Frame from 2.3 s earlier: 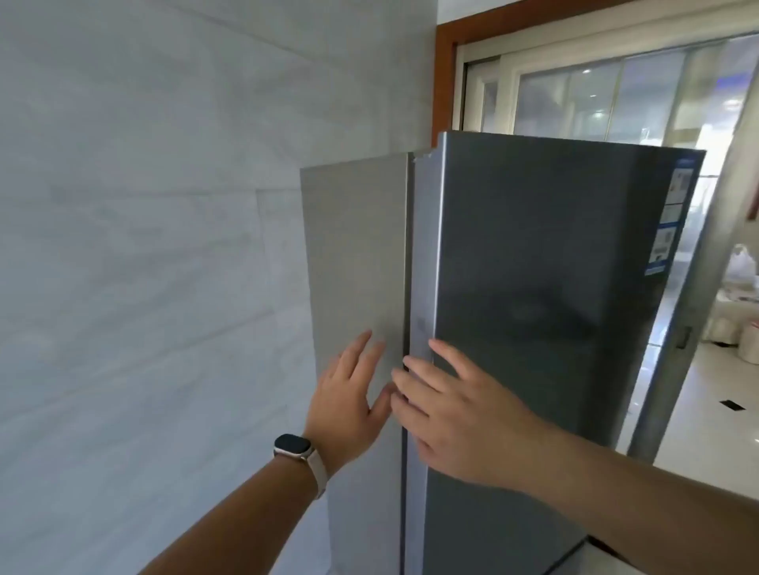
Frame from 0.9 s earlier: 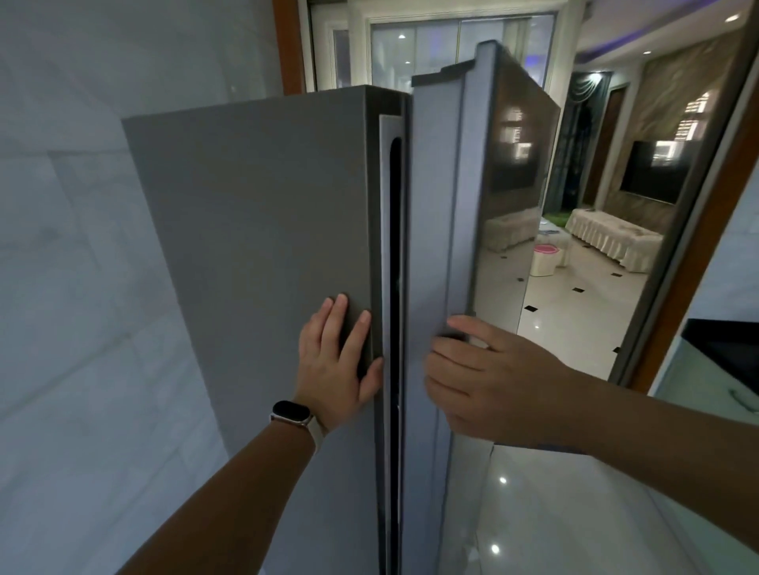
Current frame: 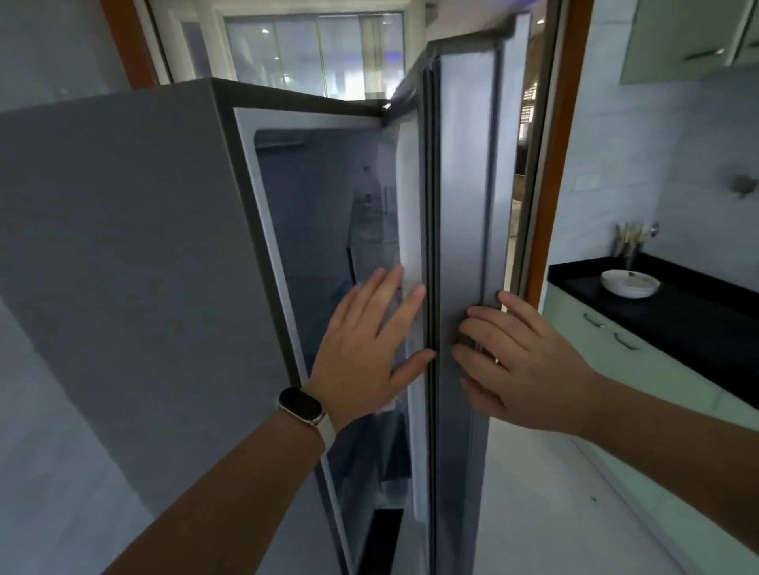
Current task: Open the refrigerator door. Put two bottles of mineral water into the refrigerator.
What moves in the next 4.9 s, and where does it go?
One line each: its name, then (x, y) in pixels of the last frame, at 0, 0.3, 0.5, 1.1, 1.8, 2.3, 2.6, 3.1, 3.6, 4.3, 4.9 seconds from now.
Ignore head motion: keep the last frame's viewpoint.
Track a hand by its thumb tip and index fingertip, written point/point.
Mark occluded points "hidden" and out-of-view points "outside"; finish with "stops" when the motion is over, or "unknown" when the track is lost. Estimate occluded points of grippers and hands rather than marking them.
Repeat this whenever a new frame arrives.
gray refrigerator door: (457, 320) (493, 308) (503, 295) (563, 258) (555, 249) (532, 237) (511, 229) (495, 233) (498, 227) (528, 217) (528, 217)
left hand: (429, 343)/(415, 281) (457, 316)/(466, 262) (493, 303)/(508, 254) (598, 251)/(610, 208) (598, 239)/(606, 195) (567, 218)/(578, 187) (549, 208)/(558, 183) (546, 199)/(554, 179) (551, 208)/(557, 187) (632, 277)/(641, 262) (731, 349)/(749, 344)
right hand: (463, 366)/(458, 341) (527, 356)/(526, 312) (563, 349)/(567, 306) (647, 316)/(645, 279) (611, 326)/(602, 305) (605, 301)/(598, 283) (598, 284)/(596, 271) (584, 275)/(585, 262) (585, 267)/(581, 250) (677, 279)/(682, 267) outside

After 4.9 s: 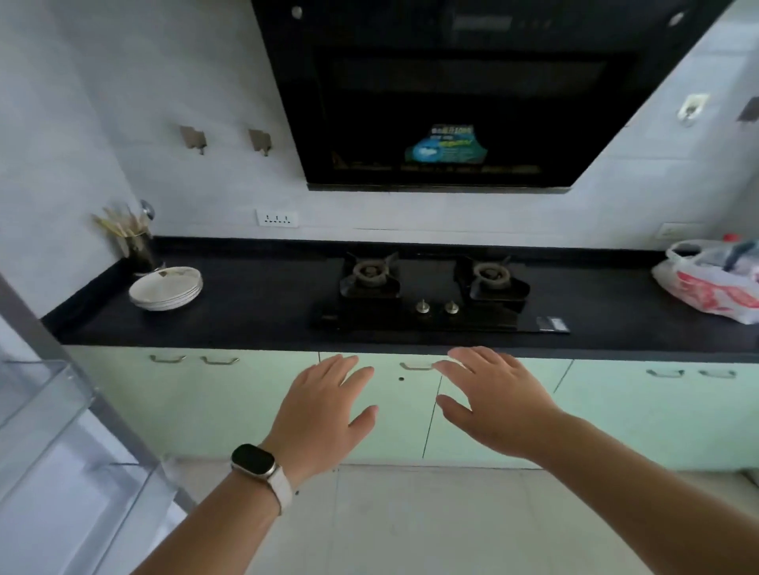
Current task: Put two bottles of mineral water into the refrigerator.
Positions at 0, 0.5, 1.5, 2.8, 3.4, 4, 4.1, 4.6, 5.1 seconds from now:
left hand: (374, 405)/(368, 371) (593, 412)/(574, 379) outside outside outside outside outside outside/(756, 261) outside/(756, 266)
right hand: (440, 396)/(436, 364) (681, 420)/(663, 392) outside outside outside outside outside outside outside

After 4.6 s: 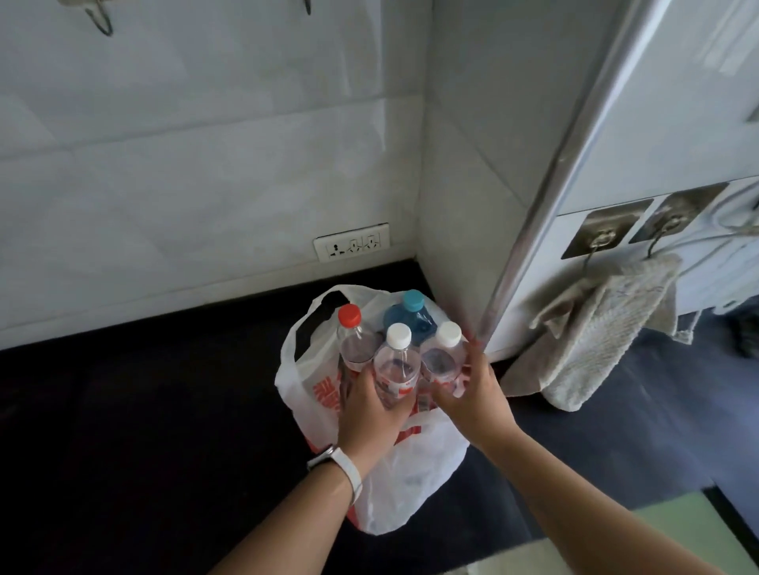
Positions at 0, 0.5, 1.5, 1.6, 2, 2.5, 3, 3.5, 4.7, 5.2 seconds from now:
white-capped water bottle: (396, 373) (397, 373) (290, 373) (275, 382) (208, 469) outside hidden hidden hidden hidden
white-capped water bottle: (442, 364) (441, 362) (371, 352) (357, 357) (300, 402) outside outside hidden hidden hidden
left hand: (421, 391)/(390, 355) (425, 385)/(398, 358) (322, 383)/(282, 346) (308, 392)/(266, 356) (244, 463)/(193, 449) outside unknown
right hand: (423, 381)/(461, 341) (417, 380)/(449, 343) (341, 381)/(362, 337) (329, 390)/(348, 340) (279, 442)/(286, 384) outside outside unknown

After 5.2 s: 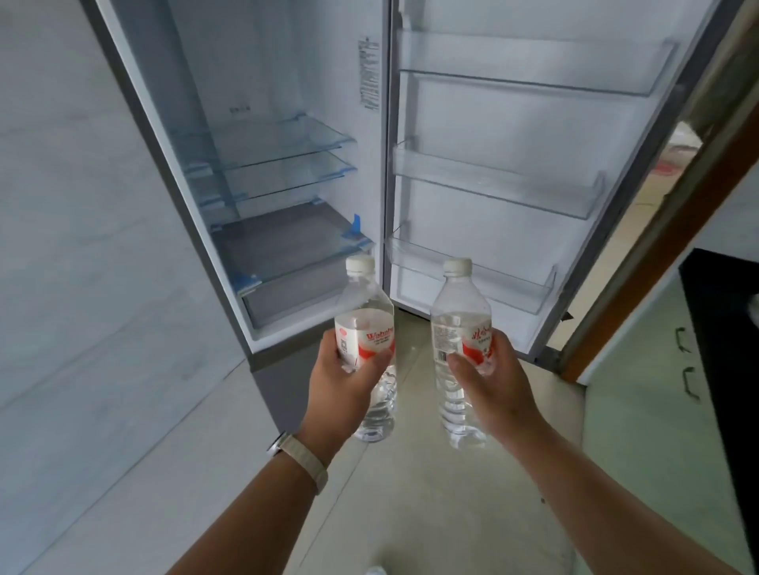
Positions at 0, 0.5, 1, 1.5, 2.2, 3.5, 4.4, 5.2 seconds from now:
white-capped water bottle: (365, 349) (303, 268) (305, 211) (278, 165) (213, 85) (192, 82) (196, 90) (196, 90)
white-capped water bottle: (461, 353) (390, 253) (366, 198) (329, 158) (270, 85) (235, 82) stops
left hand: (386, 352)/(365, 333) (324, 265)/(303, 258) (320, 210)/(303, 203) (295, 163)/(274, 159) (227, 81)/(209, 78) (210, 83)/(189, 81) (224, 96)/(200, 101) (256, 141)/(238, 128)
right hand: (443, 354)/(460, 337) (380, 256)/(393, 249) (359, 197)/(367, 194) (320, 158)/(326, 157) (261, 88)/(268, 81) (228, 89)/(237, 78) (240, 98)/(247, 91) (270, 126)/(270, 118)

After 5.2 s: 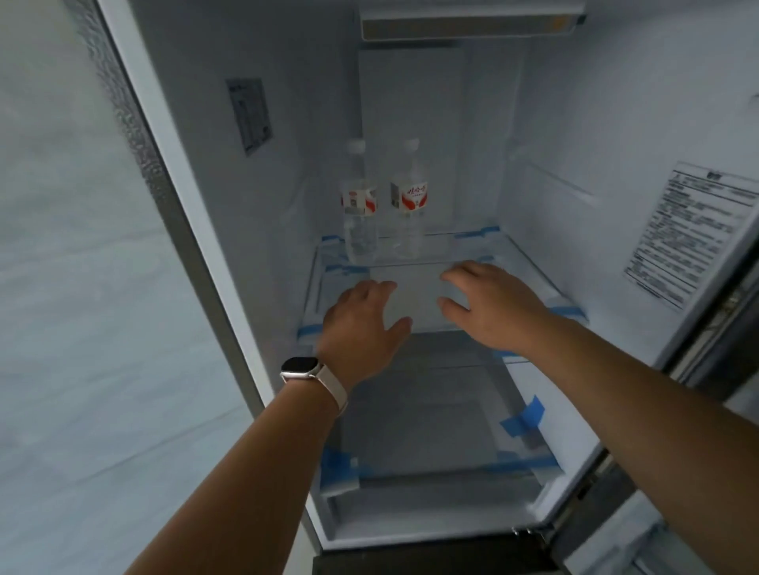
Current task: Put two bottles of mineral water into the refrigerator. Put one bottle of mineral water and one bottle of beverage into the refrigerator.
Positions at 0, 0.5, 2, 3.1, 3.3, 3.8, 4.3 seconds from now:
left hand: (409, 319)/(389, 284) (407, 474)/(380, 414) unknown
right hand: (440, 297)/(445, 274) (450, 450)/(437, 398) unknown

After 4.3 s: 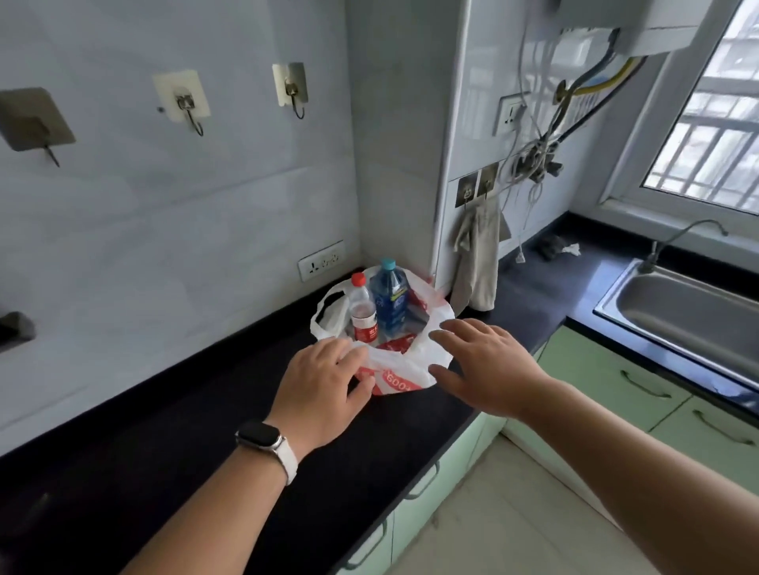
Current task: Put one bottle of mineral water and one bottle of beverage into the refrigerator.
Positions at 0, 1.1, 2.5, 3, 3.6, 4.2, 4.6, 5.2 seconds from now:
red-capped water bottle: (363, 313) (363, 313) (364, 306) (347, 297) (278, 325) outside hidden hidden
blue beverage bottle: (390, 299) (390, 299) (390, 296) (395, 282) (341, 296) outside outside hidden
left hand: (368, 377)/(361, 359) (375, 307)/(360, 306) (381, 304)/(362, 296) (363, 292)/(345, 285) (292, 311)/(273, 304) outside unknown
right hand: (429, 366)/(428, 330) (406, 304)/(405, 294) (384, 306)/(398, 281) (400, 277)/(394, 266) (345, 288)/(336, 276) outside unknown

